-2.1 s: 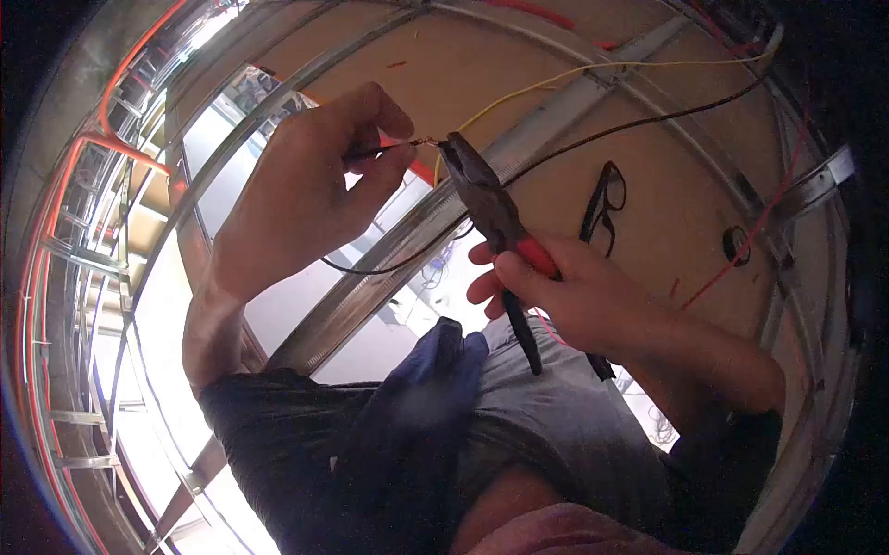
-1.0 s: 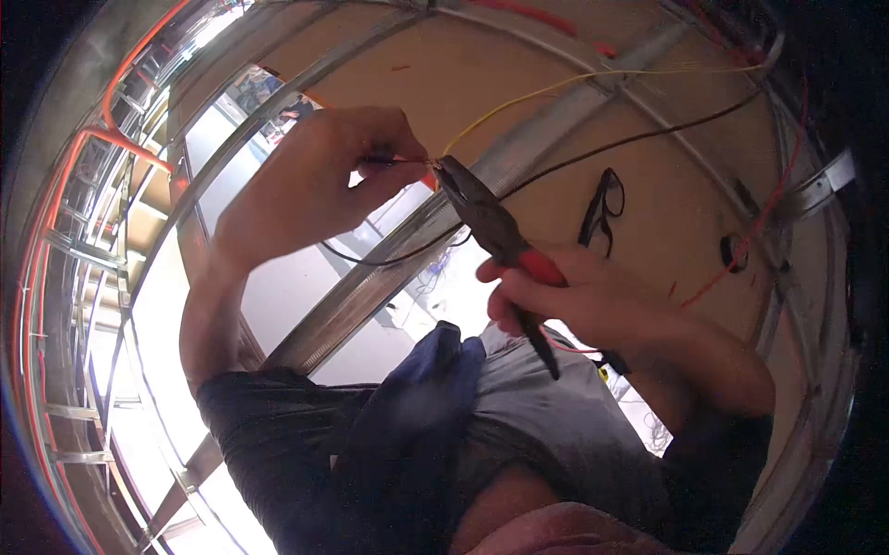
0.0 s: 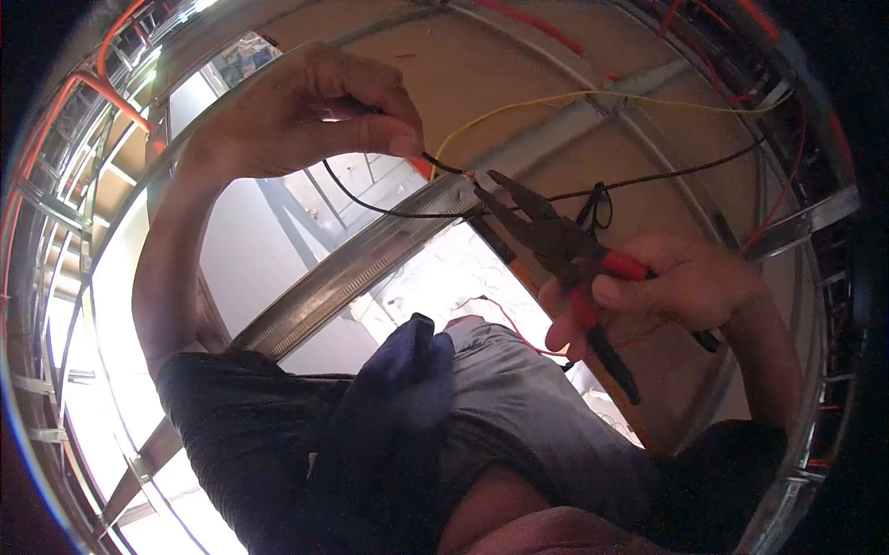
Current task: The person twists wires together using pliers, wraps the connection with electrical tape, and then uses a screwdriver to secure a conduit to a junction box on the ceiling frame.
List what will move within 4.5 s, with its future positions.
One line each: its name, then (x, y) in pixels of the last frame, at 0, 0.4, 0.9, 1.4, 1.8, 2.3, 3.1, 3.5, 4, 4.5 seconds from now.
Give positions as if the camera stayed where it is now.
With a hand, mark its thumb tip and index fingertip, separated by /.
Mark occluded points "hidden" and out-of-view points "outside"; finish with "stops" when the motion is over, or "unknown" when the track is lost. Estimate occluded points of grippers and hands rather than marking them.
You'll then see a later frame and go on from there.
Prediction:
red-handled pliers: (569, 253) (551, 260) (537, 255) (502, 252) (600, 206) (578, 148) (528, 159) (531, 162) (606, 162) (539, 261)
spliced black wire: (410, 215) (401, 225) (394, 206) (389, 208) (405, 215) (409, 211) (386, 241) (393, 239) (407, 226) (413, 231)
left hand: (408, 154)/(394, 151) (416, 186)/(401, 178) (401, 185)/(389, 174) (396, 181)/(385, 173) (425, 178)/(430, 156) (428, 149)/(424, 143) (426, 140)/(416, 135) (428, 140)/(419, 138) (433, 160)/(428, 149) (436, 167)/(439, 159)
right hand: (592, 287)/(561, 304) (573, 296)/(547, 314) (548, 282)/(532, 323) (501, 287)/(500, 309) (606, 248)/(587, 241) (631, 171)/(600, 145) (584, 171)/(560, 120) (590, 174)/(569, 142) (648, 191)/(638, 162) (541, 294)/(531, 308)

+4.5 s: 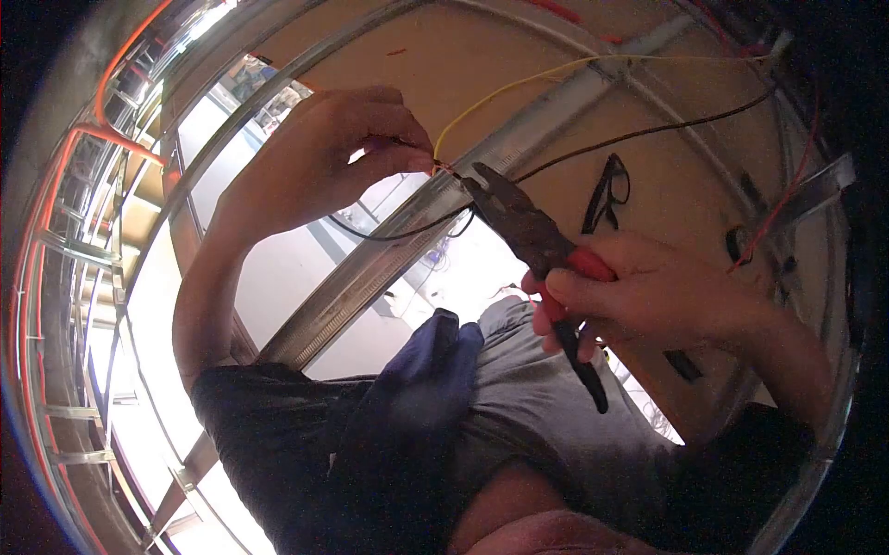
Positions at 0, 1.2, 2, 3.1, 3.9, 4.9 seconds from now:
red-handled pliers: (545, 250) (509, 257) (516, 256) (509, 251) (598, 275) (765, 354)
spliced black wire: (406, 234) (413, 237) (411, 237) (412, 236) (438, 218) (453, 220)
left hand: (419, 165)/(423, 156) (429, 178)/(415, 176) (414, 178)/(407, 173) (421, 177)/(417, 170) (441, 180)/(438, 173) (444, 199)/(440, 178)
right hand: (547, 287)/(542, 300) (500, 300)/(494, 315) (516, 274)/(496, 300) (502, 267)/(491, 300) (614, 331)/(596, 310) (763, 410)/(778, 345)

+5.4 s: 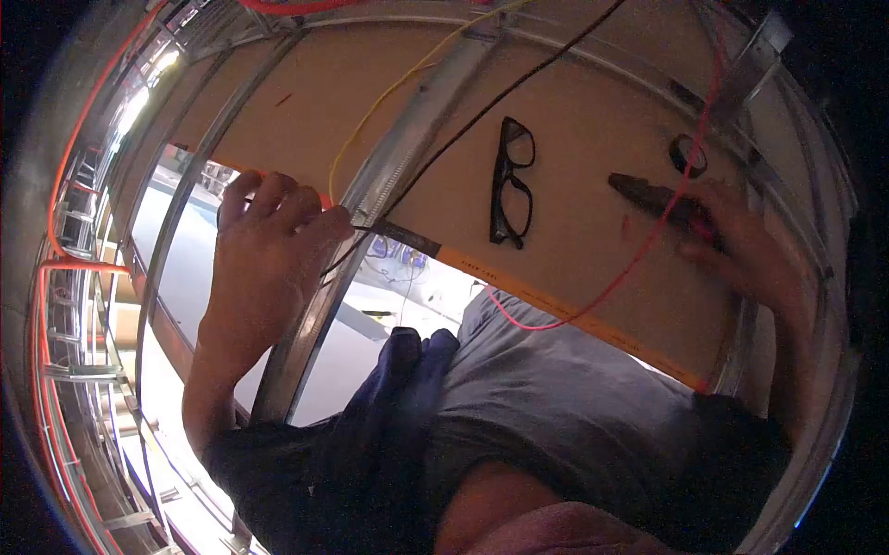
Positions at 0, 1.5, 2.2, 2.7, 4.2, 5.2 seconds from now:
red-handled pliers: (674, 208) (651, 217) stops
spliced black wire: (364, 236) (279, 281) (290, 214) (290, 189) (324, 244) (279, 165)
roll of black electrical tape: (686, 155) (749, 144) (407, 9) (325, 47) (318, 92) (361, 132)
left hand: (334, 233)/(336, 219) (250, 215)/(246, 200) (273, 86)/(274, 80) (251, 69)/(259, 35) (293, 178)/(294, 172) (310, 171)/(319, 178)
right hand: (695, 250)/(685, 194) (756, 178)/(747, 159) (362, 15)/(338, 1) (294, 63)/(289, 48) (286, 123)/(265, 100) (338, 174)/(303, 143)

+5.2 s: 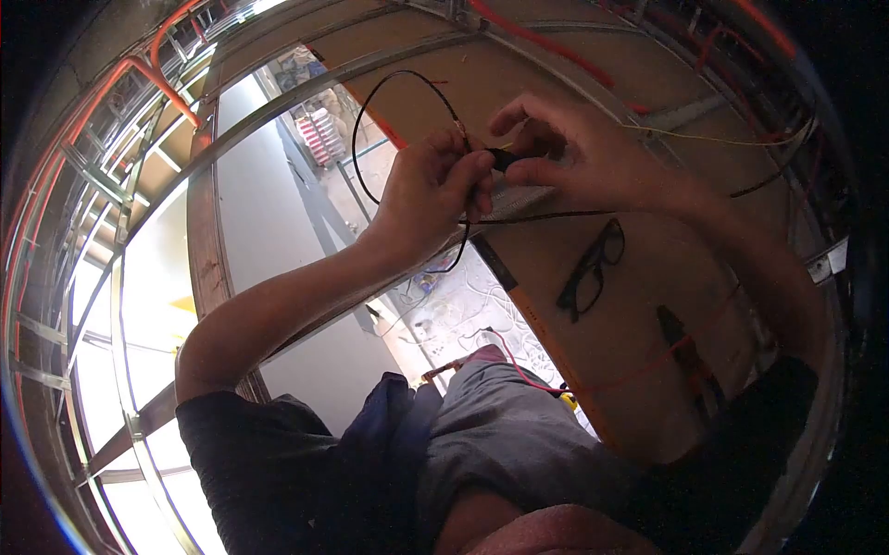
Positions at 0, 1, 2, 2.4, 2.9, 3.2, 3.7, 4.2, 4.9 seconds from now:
spliced black wire: (461, 132) (482, 145) (490, 143) (490, 137) (485, 141) (489, 140) (487, 141) (442, 98) (434, 102)
roll of black electrical tape: (517, 155) (548, 142) (528, 167) (528, 163) (515, 143) (480, 146) (473, 146) (467, 141) (446, 141)
left hand: (485, 158)/(486, 169) (496, 178)/(487, 171) (507, 192)/(488, 192) (489, 163)/(493, 182) (479, 163)/(490, 183) (484, 166)/(495, 187) (485, 161)/(488, 189) (492, 170)/(493, 192) (482, 167)/(491, 194)
right hand: (514, 178)/(500, 132) (544, 152)/(550, 144) (497, 162)/(495, 156) (502, 163)/(499, 157) (500, 165)/(492, 153) (502, 154)/(474, 125) (509, 147)/(474, 132) (469, 159)/(481, 145) (456, 131)/(453, 127)

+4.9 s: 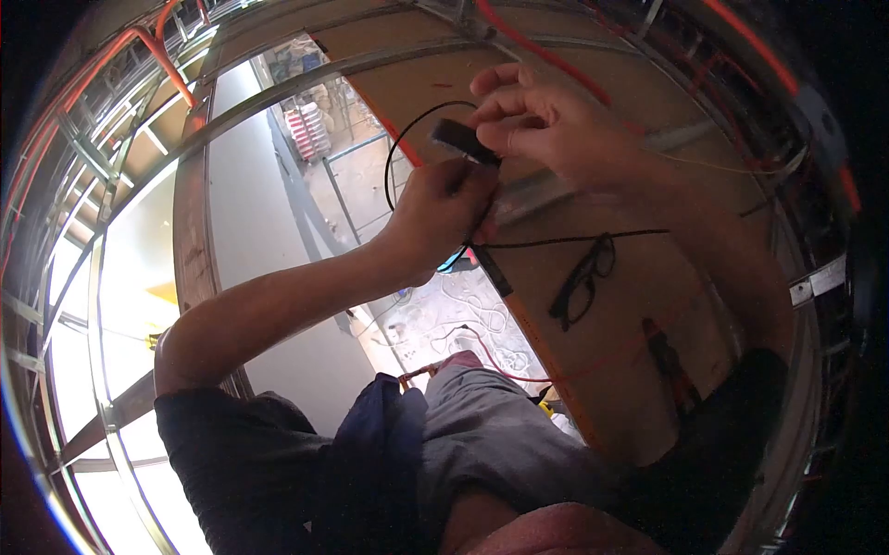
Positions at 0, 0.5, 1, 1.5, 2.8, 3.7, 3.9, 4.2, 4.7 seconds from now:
spliced black wire: (451, 104) (500, 137) (489, 137) (490, 132) (485, 137) (491, 139) (491, 132) (439, 97) (506, 133)
roll of black electrical tape: (464, 143) (545, 150) (528, 154) (527, 147) (466, 136) (457, 148) (463, 139) (472, 147) (549, 155)
left hand: (492, 173)/(497, 200) (496, 176)/(509, 174) (490, 157)/(497, 173) (497, 161)/(500, 173) (487, 169)/(493, 179) (492, 175)/(494, 173) (490, 172)/(492, 167) (488, 178)/(492, 167) (498, 175)/(499, 168)
right hand: (477, 135)/(470, 131) (571, 171)/(561, 155) (516, 183)/(501, 148) (518, 158)/(508, 147) (498, 132)/(483, 101) (487, 131)/(457, 77) (496, 129)/(470, 80) (491, 139)/(474, 97) (514, 165)/(526, 132)

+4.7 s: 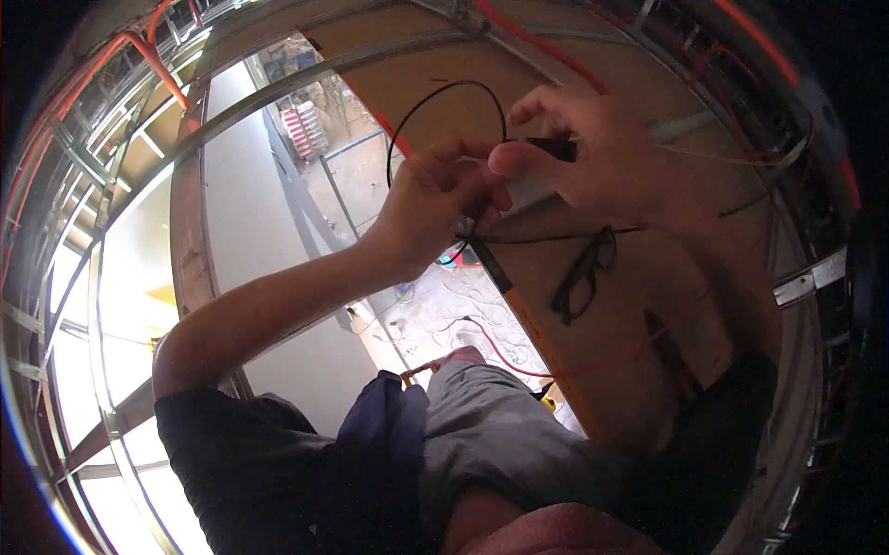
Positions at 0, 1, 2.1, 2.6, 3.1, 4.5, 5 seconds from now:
spliced black wire: (503, 128) (498, 126) (501, 144) (492, 135) (462, 97) (484, 122) (491, 142)
roll of black electrical tape: (547, 150) (540, 140) (485, 148) (461, 145) (483, 158) (481, 152) (458, 152)
left hand: (496, 172)/(497, 163) (496, 155)/(490, 157) (492, 172)/(475, 154) (491, 174)/(492, 162) (495, 184)/(499, 155) (488, 174)/(485, 172) (489, 179)/(489, 168)
right hand: (512, 160)/(523, 126) (515, 156)/(513, 149) (506, 147)/(481, 128) (498, 139)/(478, 90) (491, 188)/(480, 136) (498, 156)/(474, 135) (509, 125)/(491, 81)

